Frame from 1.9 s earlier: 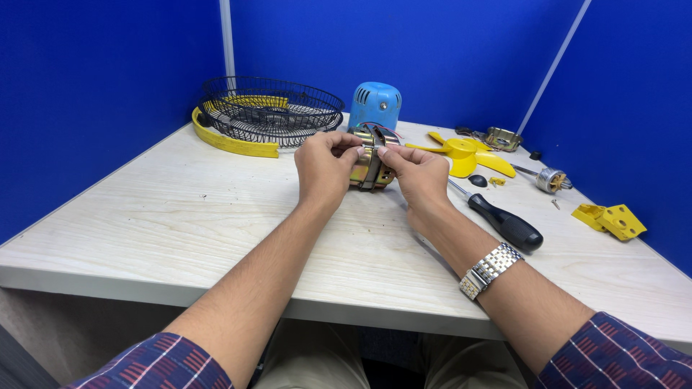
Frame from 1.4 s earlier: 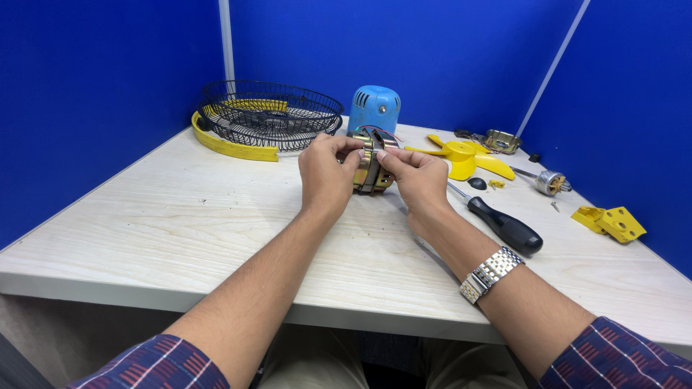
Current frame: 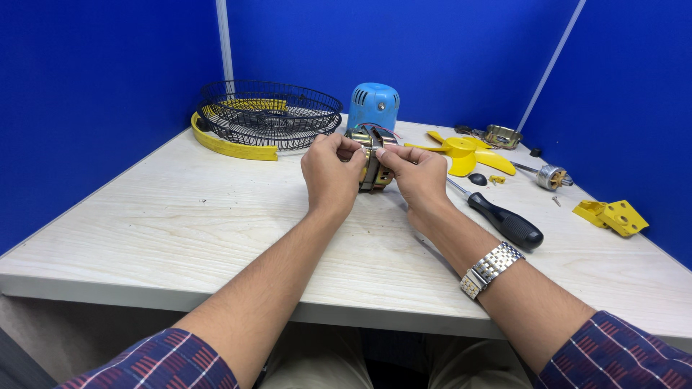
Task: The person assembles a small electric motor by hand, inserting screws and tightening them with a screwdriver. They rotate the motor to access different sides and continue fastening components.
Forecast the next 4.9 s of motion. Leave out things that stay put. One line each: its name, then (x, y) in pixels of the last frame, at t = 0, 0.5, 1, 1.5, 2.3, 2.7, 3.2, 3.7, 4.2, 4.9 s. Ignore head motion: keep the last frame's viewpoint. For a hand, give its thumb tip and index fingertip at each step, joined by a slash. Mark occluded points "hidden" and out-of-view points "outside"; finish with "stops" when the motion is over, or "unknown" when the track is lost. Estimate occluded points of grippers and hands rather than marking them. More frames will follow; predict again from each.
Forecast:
left hand: (362, 152)/(356, 155) (360, 148)/(355, 156) (361, 147)/(358, 151) (362, 151)/(360, 148) (364, 149)/(361, 149) (364, 152)/(359, 148) (365, 157)/(358, 147) (355, 133)/(348, 152) (366, 151)/(352, 152) (365, 139)/(352, 157)

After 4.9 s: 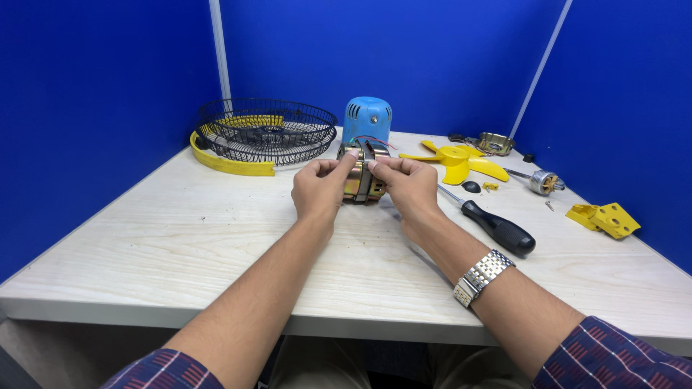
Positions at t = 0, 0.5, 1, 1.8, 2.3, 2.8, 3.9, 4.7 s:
left hand: (356, 156)/(345, 173) (356, 164)/(344, 169) (358, 167)/(345, 166) (357, 157)/(343, 169) (356, 160)/(345, 172) (356, 156)/(346, 173) (360, 169)/(347, 163) (357, 171)/(345, 157)
right hand: (372, 166)/(373, 165) (371, 166)/(372, 164) (372, 167)/(373, 165) (371, 167)/(372, 165) (370, 166)/(372, 166) (371, 168)/(372, 167) (375, 167)/(372, 167) (485, 229)/(491, 221)

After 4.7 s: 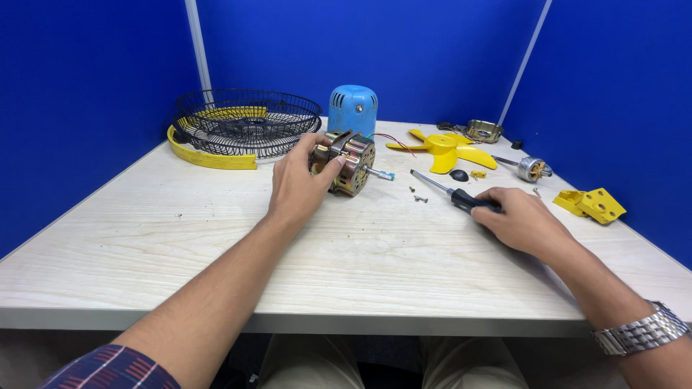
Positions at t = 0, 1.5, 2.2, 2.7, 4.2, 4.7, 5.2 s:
black-handled screwdriver: (465, 201) (429, 190) (426, 194) (425, 193) (425, 190) (427, 187) (430, 186)
left hand: (341, 160)/(328, 146) (339, 154)/(329, 139) (338, 155)/(343, 149) (336, 156)/(342, 150) (325, 147)/(330, 142) stops
right hand: (474, 215)/(480, 207) (451, 209)/(444, 196) (447, 210)/(440, 200) (449, 220)/(445, 203) (457, 208)/(456, 191) (467, 204)/(466, 190) (481, 199)/(485, 185)

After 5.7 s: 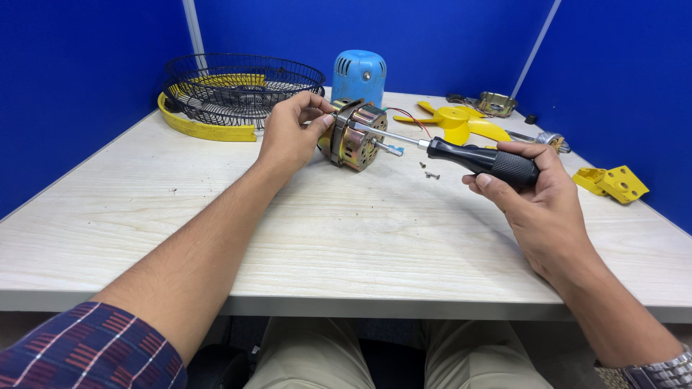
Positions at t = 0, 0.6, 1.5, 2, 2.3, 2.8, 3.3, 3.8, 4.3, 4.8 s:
black-handled screwdriver: (443, 149) (443, 150) (441, 154) (441, 150) (440, 151) (438, 159) (439, 159) (436, 162) stops
left hand: (327, 119)/(329, 114) (343, 132)/(329, 115) stops
right hand: (485, 179)/(498, 151) (484, 179)/(497, 153) (496, 161)/(491, 185) (492, 167)/(496, 166) (488, 172)/(496, 161) (479, 192)/(494, 169) (483, 183)/(489, 175) (472, 188)/(484, 183) (469, 194)/(487, 183) (481, 181)/(485, 190)

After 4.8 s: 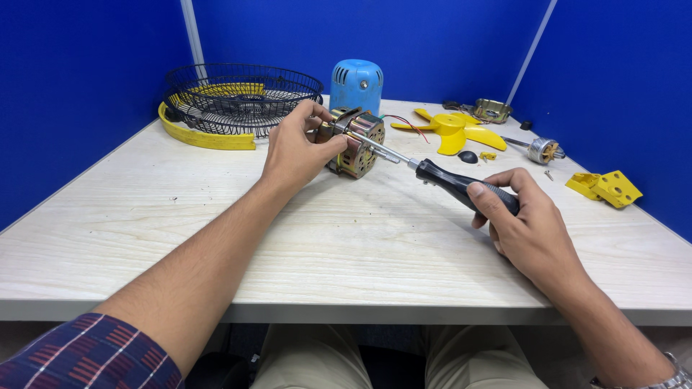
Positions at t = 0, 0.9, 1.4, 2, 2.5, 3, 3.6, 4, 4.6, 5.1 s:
right hand: (478, 191)/(483, 199) (477, 197)/(477, 196) (482, 191)/(479, 191) (483, 190)/(480, 189) (484, 188)/(481, 192) (492, 187)/(489, 194) (493, 188)/(492, 194) (494, 188)/(494, 199) (484, 198)/(490, 180) (485, 200)/(487, 185)

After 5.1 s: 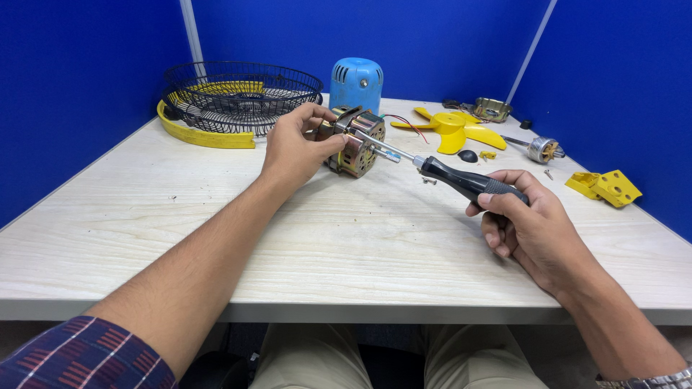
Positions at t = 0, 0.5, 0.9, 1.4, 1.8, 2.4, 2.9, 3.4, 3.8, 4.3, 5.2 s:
left hand: (344, 141)/(333, 123) (346, 143)/(334, 124) (344, 142)/(332, 124) (330, 128)/(333, 122) stops
right hand: (486, 198)/(487, 183) (494, 181)/(487, 192) (485, 202)/(489, 190) (489, 192)/(490, 190) (491, 186)/(482, 194) (483, 194)/(480, 197) (488, 181)/(473, 193) (484, 185)/(476, 192) (481, 186)/(473, 192) (472, 196)/(464, 204) (456, 216)/(463, 201)

